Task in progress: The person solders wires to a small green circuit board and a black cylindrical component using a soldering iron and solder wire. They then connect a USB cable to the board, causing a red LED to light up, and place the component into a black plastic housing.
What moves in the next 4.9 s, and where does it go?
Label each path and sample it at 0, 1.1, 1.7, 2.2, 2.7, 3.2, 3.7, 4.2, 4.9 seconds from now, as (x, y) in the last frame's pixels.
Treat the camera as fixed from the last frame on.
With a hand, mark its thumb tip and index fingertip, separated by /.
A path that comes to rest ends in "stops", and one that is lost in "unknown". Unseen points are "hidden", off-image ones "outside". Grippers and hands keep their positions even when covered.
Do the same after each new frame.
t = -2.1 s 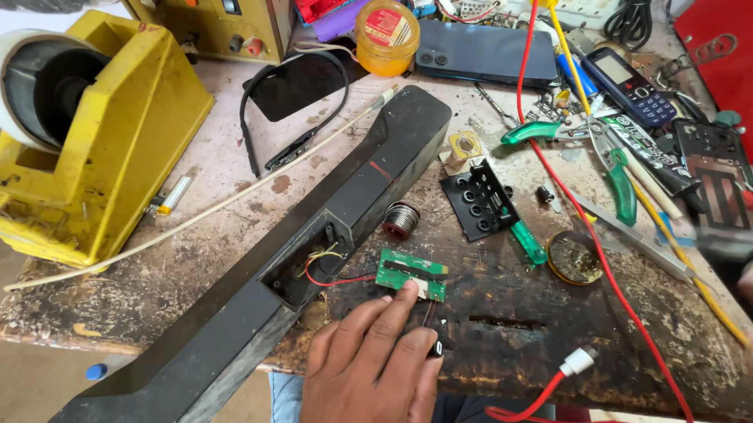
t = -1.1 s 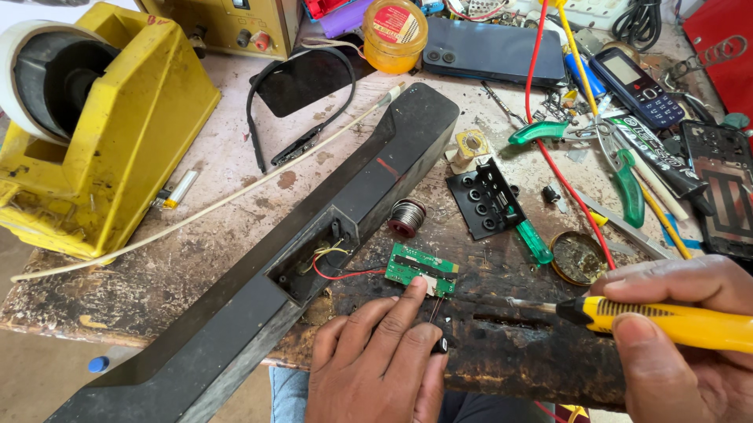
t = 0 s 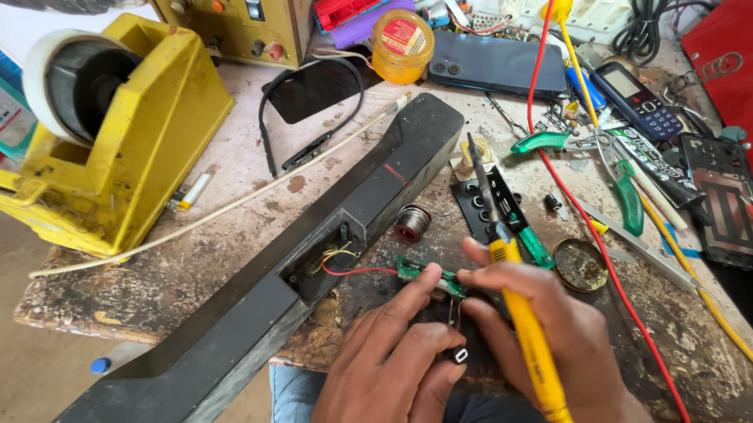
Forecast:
yellow soldering iron: (513, 282) (639, 327) (628, 318) (618, 230) outside outside outside stops
small green circuit board: (431, 277) (416, 275) (415, 276) (406, 260) stops
black cylindrical USB socket with wires: (458, 354) (465, 341) (463, 342) (469, 301) (522, 219) (561, 209) (569, 236) (607, 253) hidden
small black ring nut: hidden hidden hidden hidden hidden (534, 207) hidden hidden (565, 178)
left hand: (459, 367)/(445, 344) (463, 359)/(453, 337) (465, 358)/(453, 335) (469, 317)/(464, 294) (527, 244)/(524, 221) (561, 223)/(555, 198) (567, 249)/(574, 204) (586, 234)/(600, 192) (552, 187)/(541, 166)
right hand: (473, 308)/(490, 270) (621, 317)/(620, 296) (629, 315)/(638, 307) (580, 224)/(594, 197) outside outside (577, 252)/(570, 225) (637, 243)/(614, 221) (603, 243)/(594, 230)

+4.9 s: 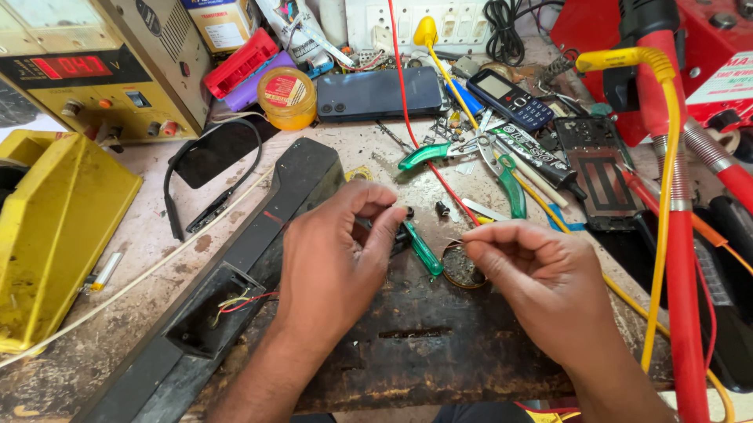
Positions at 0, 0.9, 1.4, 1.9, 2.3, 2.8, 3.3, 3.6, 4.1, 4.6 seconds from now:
black plastic housing panel: (398, 239) (413, 231) (411, 238) (413, 247) (424, 256) (423, 259) (428, 260) (432, 265) (436, 293) (435, 295)
left hand: (404, 221)/(392, 203) (408, 292)/(406, 246) (414, 308)/(408, 259) (424, 313)/(418, 270) (412, 299)/(424, 268) (414, 307)/(420, 301) (399, 296)/(408, 288) (404, 290)/(411, 290) (424, 308)/(425, 305) (421, 306)/(422, 282)
right hand: (476, 257)/(469, 246) (456, 271)/(460, 257) (441, 286)/(447, 268) (442, 288)/(446, 268) (446, 302)/(444, 275) (446, 316)/(447, 285) (453, 318)/(458, 283) (476, 317)/(478, 299) (476, 328)/(474, 299) (473, 324)/(467, 291)

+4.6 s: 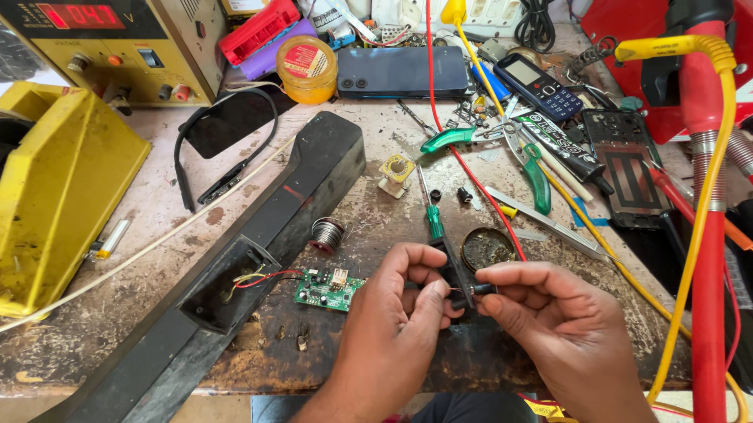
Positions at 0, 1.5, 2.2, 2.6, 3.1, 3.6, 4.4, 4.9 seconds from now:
black cylindrical USB socket with wires: (482, 289) (464, 259) (468, 267) (474, 274) (475, 276) (474, 275) (473, 273) (470, 268)
black plastic housing panel: (455, 276) (461, 226) (465, 234) (470, 237) (470, 238) (469, 236) stops
left hand: (441, 286)/(442, 263) (440, 267)/(449, 227) (442, 278)/(455, 240) (448, 290)/(459, 244) (450, 293)/(461, 244) (450, 295)/(460, 245) (454, 295)/(461, 245) (449, 291)/(459, 241)
right hand: (492, 308)/(488, 274) (476, 278)/(485, 248) (479, 290)/(490, 247) (482, 292)/(489, 260) (481, 293)/(487, 262) (478, 290)/(489, 262) (477, 289)/(485, 261) (483, 282)/(488, 254)

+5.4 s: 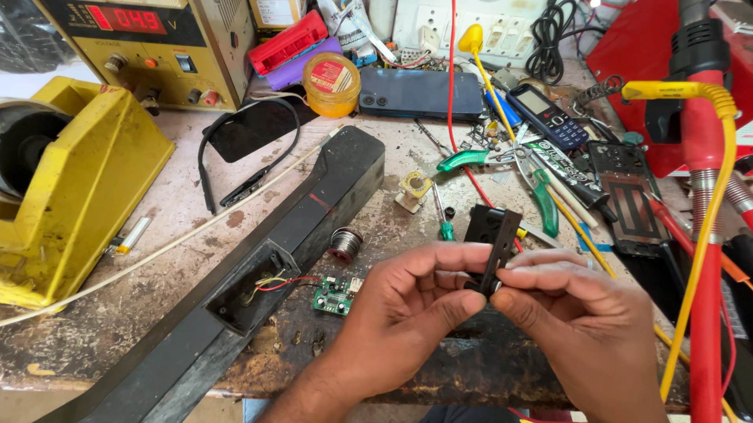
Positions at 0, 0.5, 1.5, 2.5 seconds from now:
black cylindrical USB socket with wires: (494, 284) (485, 303) (472, 265) hidden
black plastic housing panel: (494, 247) (504, 272) (489, 257) (521, 300)
left hand: (477, 306)/(488, 259) (460, 300)/(487, 258) (462, 273)/(451, 244) (507, 327)/(507, 301)
right hand: (505, 302)/(509, 277) (527, 283)/(551, 224) (506, 279)/(523, 252) (531, 320)/(531, 287)

